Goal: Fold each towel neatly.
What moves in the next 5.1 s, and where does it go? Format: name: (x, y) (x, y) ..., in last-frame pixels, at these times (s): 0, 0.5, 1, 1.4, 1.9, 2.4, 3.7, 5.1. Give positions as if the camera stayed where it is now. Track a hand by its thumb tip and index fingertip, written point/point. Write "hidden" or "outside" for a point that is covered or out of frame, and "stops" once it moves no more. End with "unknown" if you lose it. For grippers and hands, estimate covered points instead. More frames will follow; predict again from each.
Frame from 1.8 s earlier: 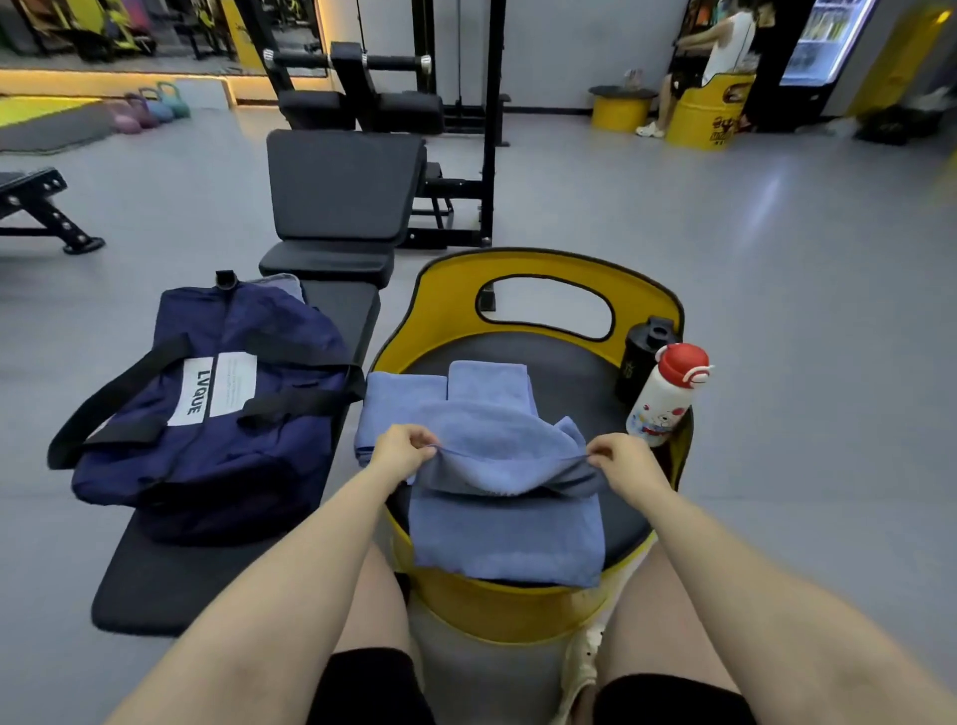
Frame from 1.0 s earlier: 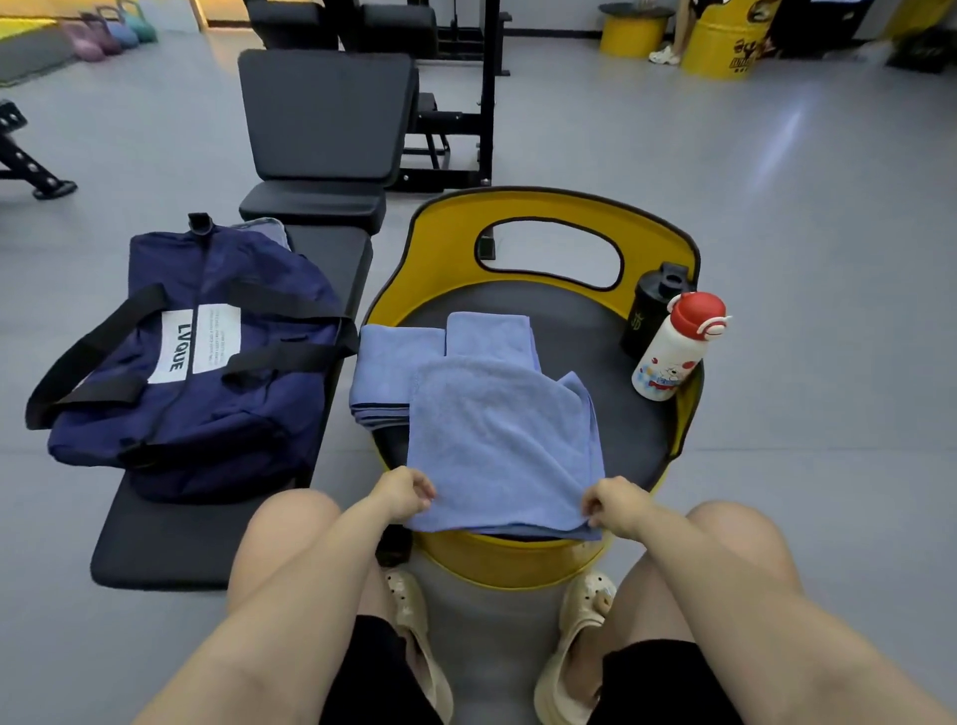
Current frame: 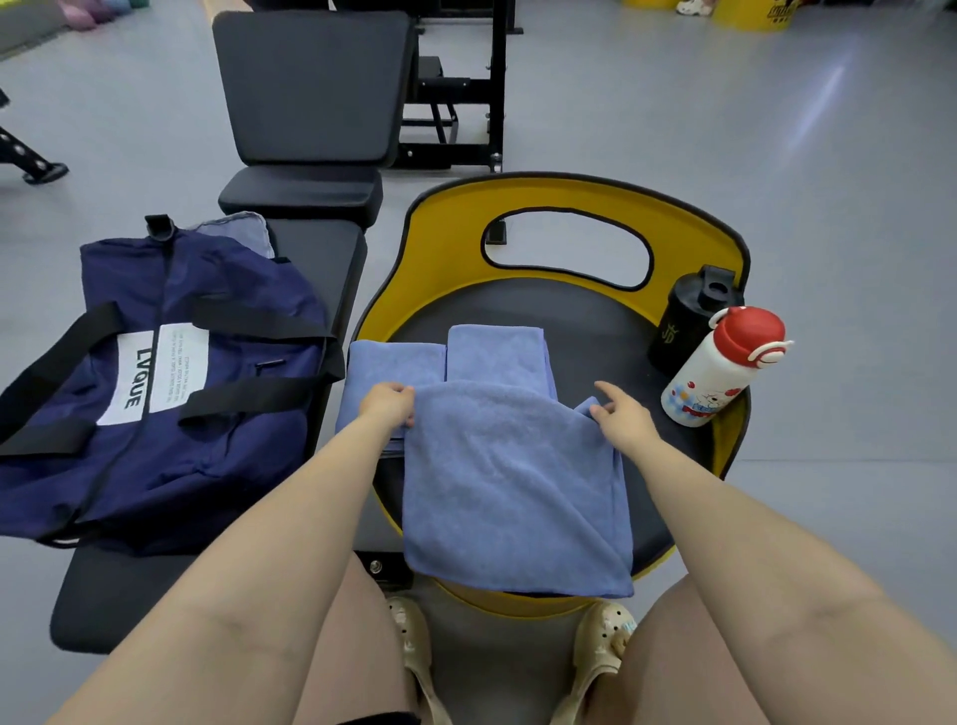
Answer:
blue microfiber towel: (514, 487) (520, 488) (525, 490) (543, 410) (555, 339) (540, 359) (600, 468) (540, 532)
left hand: (403, 389)/(411, 400) (446, 393)/(437, 397) (427, 379)/(428, 387) (366, 295)/(384, 298) (272, 64)/(279, 46) (227, 60)/(229, 34) (225, 208)/(213, 157) (375, 403)/(381, 406)
right hand: (596, 402)/(599, 381) (613, 402)/(609, 401) (652, 373)/(646, 367) (738, 295)/(732, 278) (876, 120)/(884, 76) (904, 186)/(909, 130) outside (699, 438)/(726, 454)

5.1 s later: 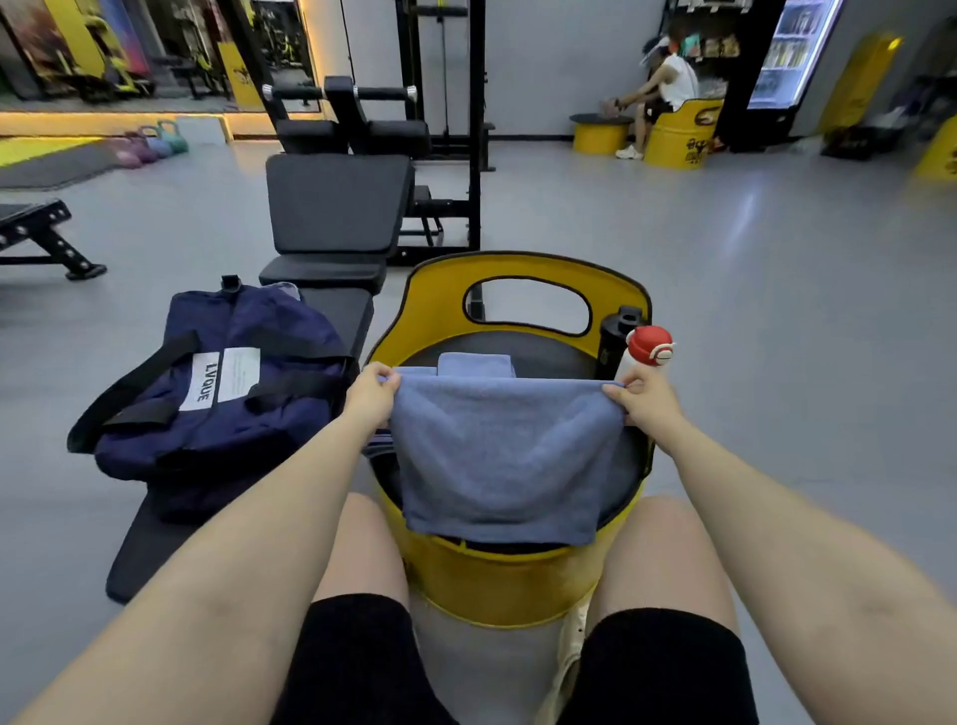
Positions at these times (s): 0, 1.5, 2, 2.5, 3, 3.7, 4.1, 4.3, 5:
blue microfiber towel: (505, 457) (494, 493) (494, 496) (497, 500) (499, 498) (498, 500) (479, 493) (480, 491) (494, 487)
left hand: (393, 373)/(396, 376) (404, 483)/(408, 482) (415, 516)/(409, 519) (420, 523)/(422, 511) (493, 504)/(486, 476) (429, 504)/(417, 516) (404, 483)/(404, 477) (412, 478)/(409, 465) (466, 525)/(453, 472)
right hand: (605, 387)/(619, 391) (589, 494)/(584, 493) (580, 522)/(582, 518) (582, 510)/(580, 503) (500, 499)/(502, 475) (508, 497)/(513, 469) (483, 496)/(491, 468) (475, 489)/(484, 468) (489, 474)/(489, 481)

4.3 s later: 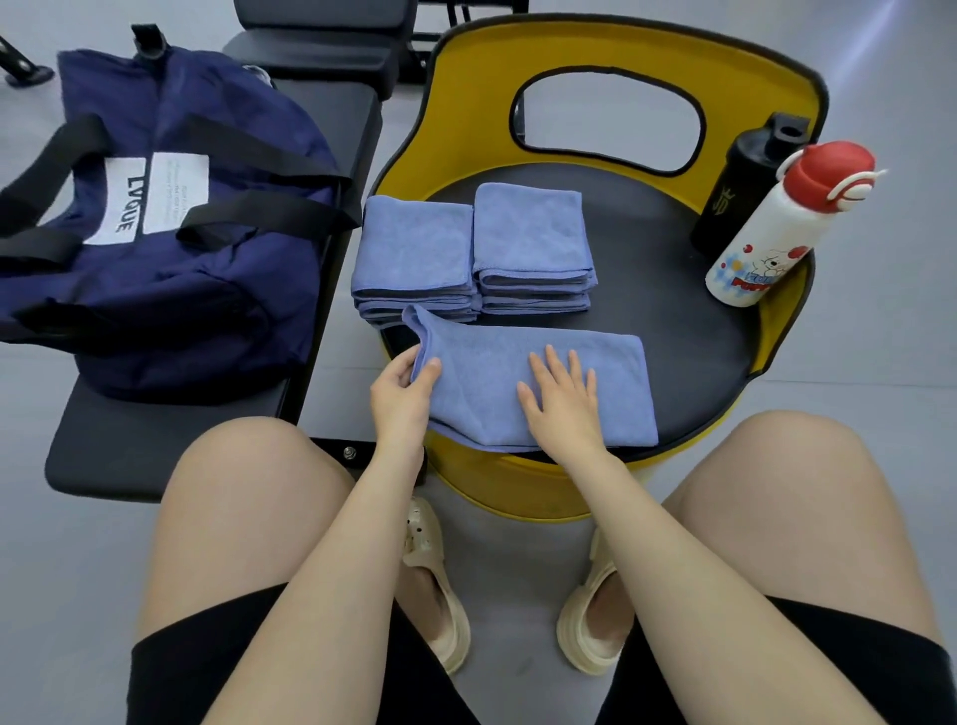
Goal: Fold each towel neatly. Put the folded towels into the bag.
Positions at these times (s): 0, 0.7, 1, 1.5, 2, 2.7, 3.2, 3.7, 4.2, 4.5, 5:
blue microfiber towel: (532, 386) (554, 381) (570, 371) (581, 376) (586, 377) (564, 376) (561, 380) (516, 374) (492, 369) (473, 380) (473, 380)
left hand: (436, 361)/(432, 343) (509, 428)/(495, 356) (530, 417)/(543, 357) (554, 424)/(584, 368) (540, 428)/(576, 367) (538, 428)/(565, 367) (551, 370)/(542, 329) (499, 365)/(491, 323) (475, 360)/(465, 319) (450, 340)/(436, 287) (334, 250)/(306, 183)
right hand: (523, 380)/(534, 351) (546, 363)/(548, 373) (602, 367)/(612, 380) (649, 388)/(639, 376) (658, 385)/(650, 378) (637, 376)/(636, 358) (581, 373)/(598, 338) (531, 364)/(546, 329) (503, 359)/(518, 325) (497, 343)/(511, 299) (433, 245)/(443, 178)

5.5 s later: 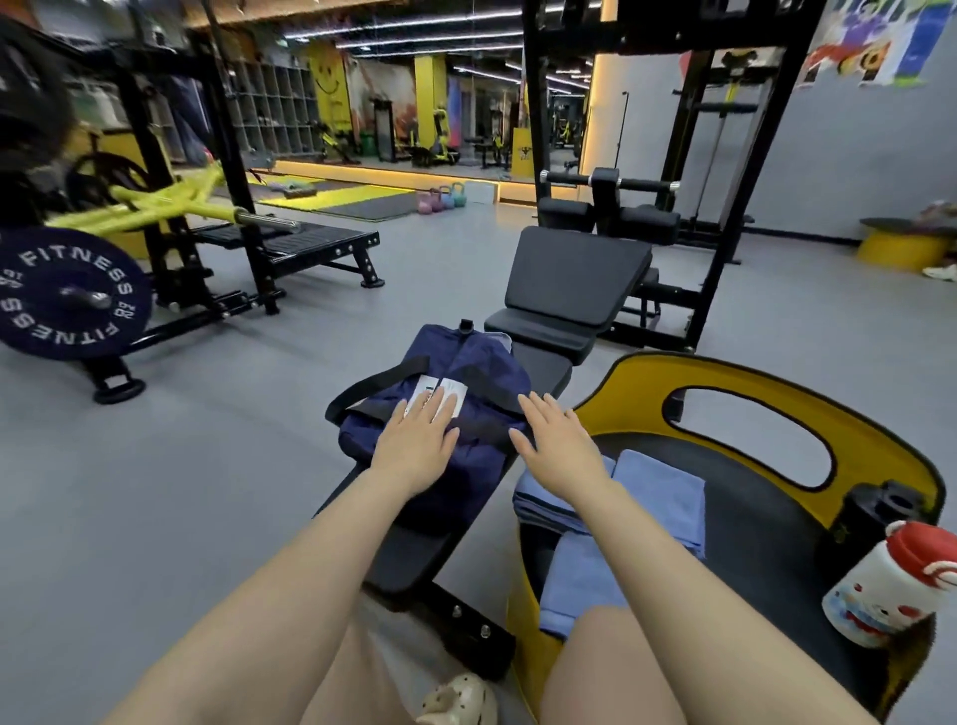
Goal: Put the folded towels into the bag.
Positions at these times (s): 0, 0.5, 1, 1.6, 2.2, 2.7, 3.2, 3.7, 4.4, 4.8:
navy duffel bag: (438, 419) (438, 419) (438, 419) (439, 419) (435, 411) (418, 413) (402, 430) (414, 441) (432, 457) (433, 457)
left hand: (454, 423)/(450, 384) (371, 398)/(394, 364) (413, 401)/(420, 378) (439, 416)/(432, 397) (405, 425)/(421, 398) (372, 404)/(399, 375) (359, 400)/(383, 369) (357, 413)/(375, 368) (406, 412)/(436, 378) (396, 411)/(424, 388)
right hand: (513, 426)/(522, 388) (446, 387)/(460, 361) (426, 394)/(445, 375) (447, 402)/(451, 386) (479, 396)/(478, 380) (480, 401)/(475, 395) (481, 402)/(478, 401) (518, 412)/(514, 378) (484, 415)/(466, 382) (487, 416)/(472, 385)

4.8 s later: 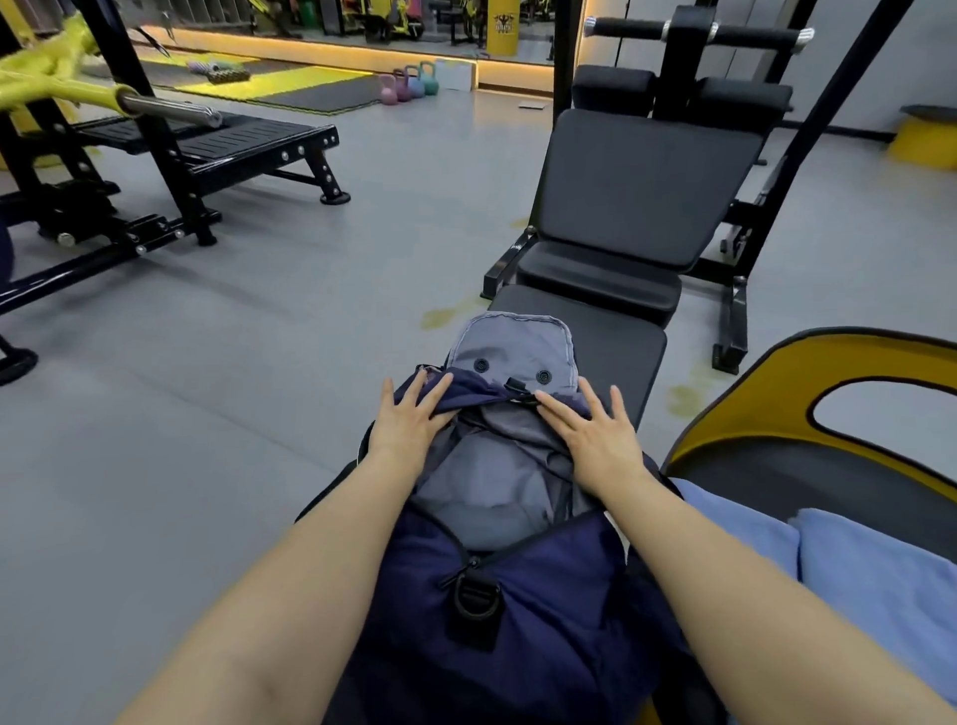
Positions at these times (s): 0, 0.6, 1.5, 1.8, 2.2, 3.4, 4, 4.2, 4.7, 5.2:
blue microfiber towel: outside outside outside outside outside outside outside outside outside (790, 618)
navy duffel bag: (486, 531) (482, 555) (495, 592) (497, 603) (495, 587) (488, 586) (488, 586) (487, 586) (489, 591) (492, 592)
left hand: (412, 446)/(454, 400) (405, 468)/(428, 420) (430, 615)/(452, 514) (440, 613)/(461, 515) (451, 615)/(468, 526) (451, 611)/(471, 523) (451, 611)/(471, 523) (445, 610)/(465, 518) (416, 600)/(448, 499) (432, 553)/(442, 480)
right hand: (565, 448)/(536, 395) (522, 461)/(516, 422) (536, 597)/(531, 529) (612, 607)/(611, 532) outside/(764, 688) outside outside outside outside (783, 595)/(804, 592)

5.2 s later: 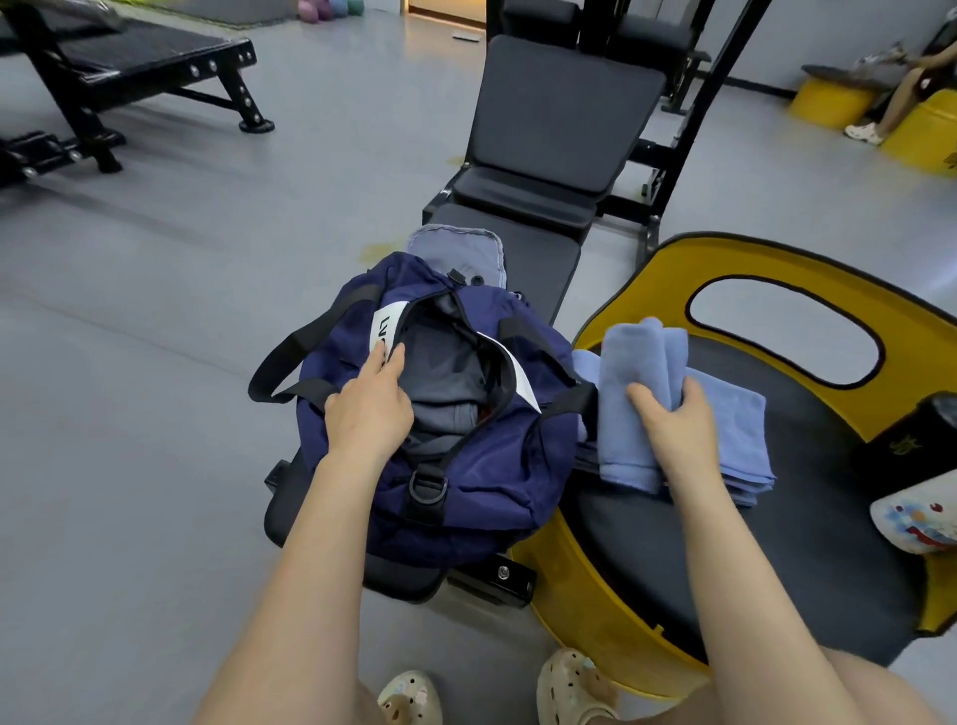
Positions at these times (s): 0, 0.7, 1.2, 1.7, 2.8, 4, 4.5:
blue microfiber towel: (639, 404) (425, 303) (439, 297) (411, 306) (430, 334) (417, 344) (422, 339)
left hand: (389, 386)/(394, 336) (384, 353)/(380, 311) (352, 361)/(353, 289) (353, 354)/(347, 278) (357, 360)/(359, 290) (348, 356)/(346, 279) (349, 357)/(348, 282)
right hand: (633, 384)/(647, 385) (425, 310)/(445, 290) (483, 315)/(457, 286) (472, 365)/(446, 326) (502, 329)/(490, 312) (449, 364)/(453, 340) (415, 360)/(424, 373)

